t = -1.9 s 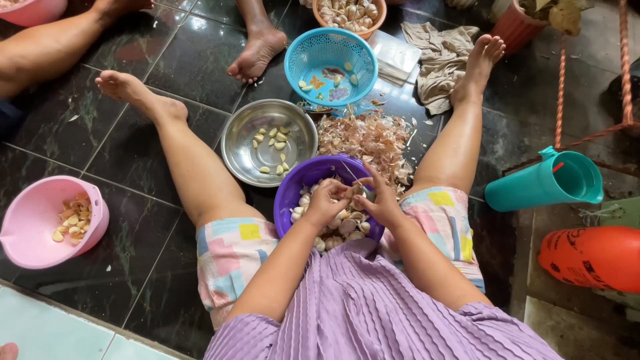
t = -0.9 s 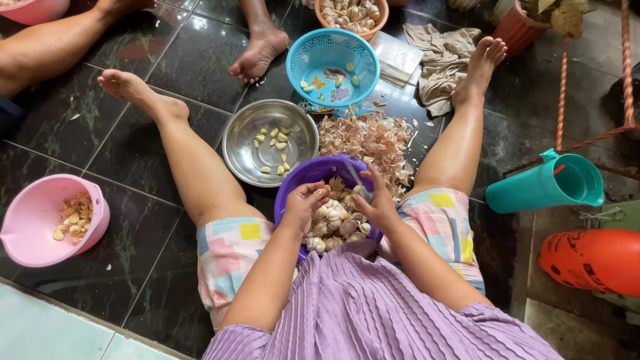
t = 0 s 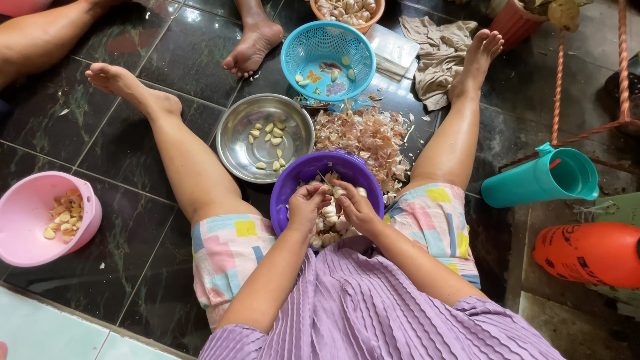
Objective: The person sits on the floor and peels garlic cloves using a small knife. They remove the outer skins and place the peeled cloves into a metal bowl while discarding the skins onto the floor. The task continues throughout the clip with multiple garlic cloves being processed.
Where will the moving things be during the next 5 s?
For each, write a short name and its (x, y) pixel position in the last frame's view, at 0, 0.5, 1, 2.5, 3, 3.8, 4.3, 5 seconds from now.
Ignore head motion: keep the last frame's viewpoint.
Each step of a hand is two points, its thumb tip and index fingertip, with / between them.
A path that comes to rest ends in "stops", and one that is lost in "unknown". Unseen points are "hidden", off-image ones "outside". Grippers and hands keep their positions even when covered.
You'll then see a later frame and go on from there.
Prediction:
small knife: (327, 185) (327, 184) (334, 177) (332, 187) (336, 175) (401, 161) (333, 193) (332, 191)
right hand: (341, 195)/(332, 182) (342, 195)/(332, 186) (347, 191)/(336, 188) (345, 196)/(335, 189) (350, 190)/(340, 178) (395, 163)/(402, 150) (345, 199)/(332, 189) (346, 197)/(333, 192)

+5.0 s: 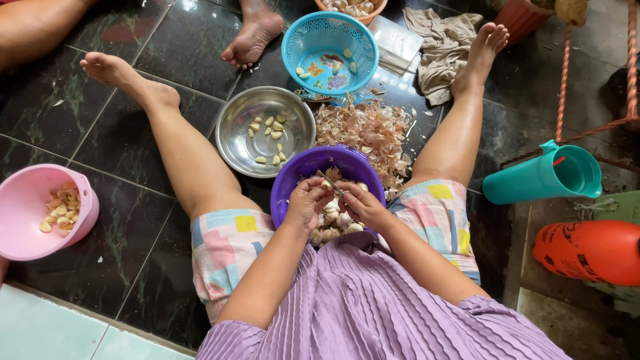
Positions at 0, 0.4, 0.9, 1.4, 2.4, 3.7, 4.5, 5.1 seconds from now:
right hand: (347, 193)/(334, 187) (352, 187)/(339, 181) (347, 195)/(332, 184) (349, 194)/(335, 187) (350, 189)/(339, 178) (350, 187)/(338, 180) (354, 185)/(341, 175) (347, 191)/(336, 183)

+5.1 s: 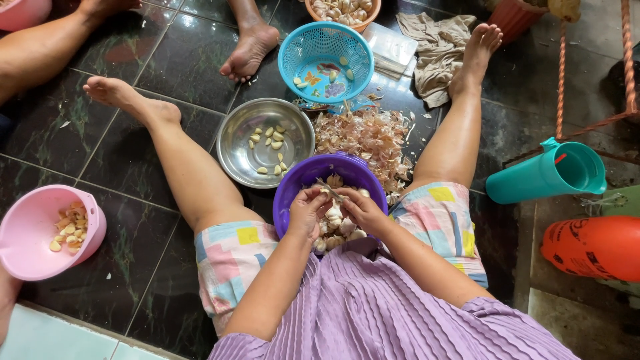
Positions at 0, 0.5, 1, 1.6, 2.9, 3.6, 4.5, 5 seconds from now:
small knife: (329, 189) (340, 178) (347, 181) (404, 163) (372, 175) (353, 177) (398, 169) (340, 186)
garlic clove: hidden hidden hidden hidden (337, 180) (331, 188) (321, 187) (335, 195)
left hand: (327, 193)/(319, 189) (323, 193)/(320, 184) (313, 190)/(307, 182) (268, 154)/(269, 148) (332, 183)/(330, 176) (328, 194)/(325, 186) (324, 194)/(317, 189) (338, 195)/(334, 195)
right hand: (347, 199)/(336, 192) (357, 189)/(345, 181) (359, 188)/(347, 180) (411, 161)/(409, 148) (377, 179)/(367, 165) (366, 186)/(355, 173) (381, 168)/(403, 151) (337, 205)/(343, 173)

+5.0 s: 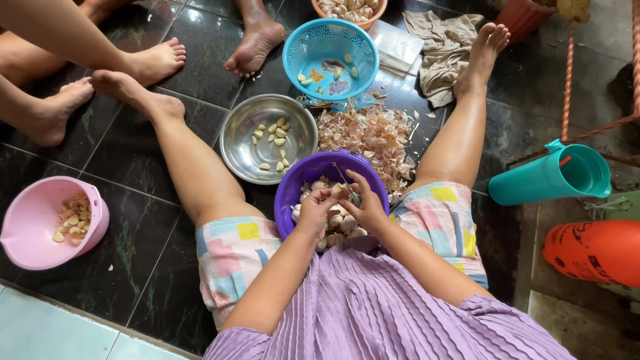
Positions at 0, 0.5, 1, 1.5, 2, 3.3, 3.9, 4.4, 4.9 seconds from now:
small knife: (344, 182) (347, 182) (333, 186) (330, 186) (331, 183) (331, 185) (337, 183) (334, 184) (336, 179)
garlic clove: (338, 191) (339, 195) (323, 190) (329, 193) (330, 189) (331, 192) (331, 197) stops
left hand: (341, 191)/(338, 192) (342, 196)/(338, 195) (321, 185)/(320, 188) (333, 190)/(327, 195) (332, 191)/(328, 195) (333, 193)/(329, 195) (332, 195)/(332, 186) (334, 204)/(331, 197) (337, 208)/(335, 190)
right hand: (340, 201)/(347, 169) (349, 206)/(347, 180) (345, 195)/(338, 176) (344, 197)/(333, 186) (344, 196)/(335, 189) (343, 195)/(332, 187) (349, 190)/(339, 193) (345, 194)/(337, 195) (347, 191)/(342, 187)

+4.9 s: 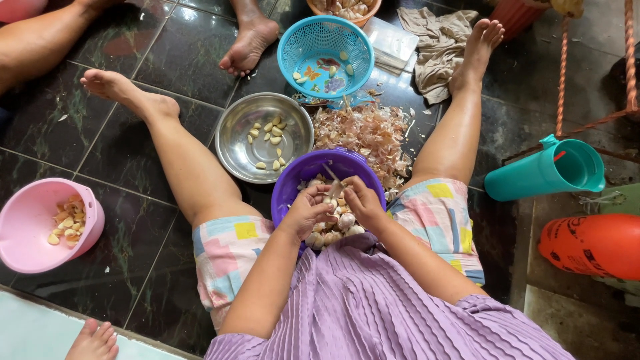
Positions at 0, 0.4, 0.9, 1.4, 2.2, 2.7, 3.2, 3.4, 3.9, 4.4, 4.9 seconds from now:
small knife: (333, 177) (396, 160) (387, 159) (327, 189) (329, 188) (330, 186) (328, 191) (326, 193) (331, 185) (327, 191) (329, 192)
garlic clove: (328, 196) (327, 195) (326, 193) (325, 192) (323, 189) (321, 190) (322, 185) (320, 186) (317, 195) (323, 191) (325, 192)
left hand: (335, 206)/(333, 189) (328, 198)/(326, 187) (323, 193)/(322, 187) (325, 193)/(321, 189) (327, 193)/(320, 182) (327, 196)/(316, 178) (330, 197)/(316, 175) (329, 199)/(316, 176) (323, 197)/(320, 180) (321, 192)/(317, 186) (325, 195)/(322, 186)
right hand: (345, 190)/(339, 185) (392, 159)/(391, 154) (383, 160)/(387, 149) (342, 197)/(329, 194) (342, 197)/(330, 190) (343, 195)/(331, 187) (341, 199)/(329, 193) (339, 201)/(326, 196) (344, 193)/(332, 187) (341, 200)/(328, 189) (341, 200)/(328, 193)

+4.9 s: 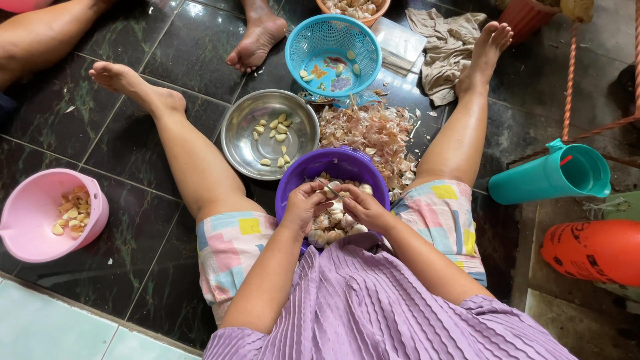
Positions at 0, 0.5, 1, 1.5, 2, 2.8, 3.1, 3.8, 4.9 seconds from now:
small knife: (333, 190) (334, 184) (336, 184) (336, 191) (341, 189) (392, 167) (408, 153) (403, 154) (331, 182)
garlic clove: (329, 190) (322, 192) (318, 192) (319, 184) (319, 184) (311, 186) (268, 163) (249, 145) (249, 145)
left hand: (329, 193)/(326, 184) (331, 198)/(325, 179) (330, 196)/(323, 179) (328, 195)/(316, 171) (326, 194)/(319, 172) (309, 187)/(310, 174) (263, 162)/(265, 156) (345, 196)/(344, 192) (320, 187)/(322, 191)
right hand: (345, 198)/(332, 191) (345, 195)/(335, 185) (348, 194)/(338, 182) (348, 196)/(335, 190) (351, 191)/(340, 185) (398, 163)/(396, 155) (410, 160)/(410, 153) (400, 161)/(401, 151) (343, 197)/(337, 176)

